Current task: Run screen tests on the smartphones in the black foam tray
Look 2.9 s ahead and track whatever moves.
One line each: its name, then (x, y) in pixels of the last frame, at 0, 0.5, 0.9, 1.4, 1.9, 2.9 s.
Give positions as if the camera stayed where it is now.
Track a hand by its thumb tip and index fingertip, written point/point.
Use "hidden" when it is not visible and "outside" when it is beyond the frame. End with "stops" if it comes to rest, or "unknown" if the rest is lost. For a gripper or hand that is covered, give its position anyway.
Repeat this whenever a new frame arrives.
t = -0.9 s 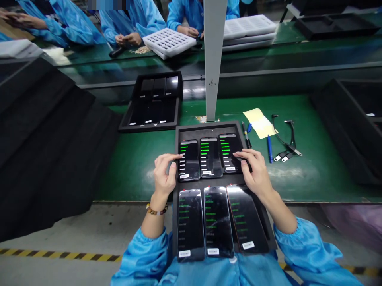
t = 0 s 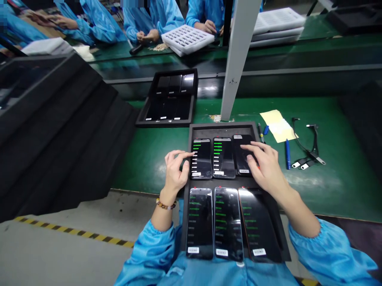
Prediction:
left hand: (142, 165)/(148, 159) (148, 157)/(151, 149) (161, 147)/(160, 131) (156, 150)/(153, 133) (167, 152)/(166, 132) (166, 152)/(166, 138)
right hand: (207, 160)/(198, 151) (209, 157)/(209, 146) (195, 156)/(207, 145) (194, 155)/(205, 144) (190, 155)/(205, 144) (189, 153)/(211, 141)

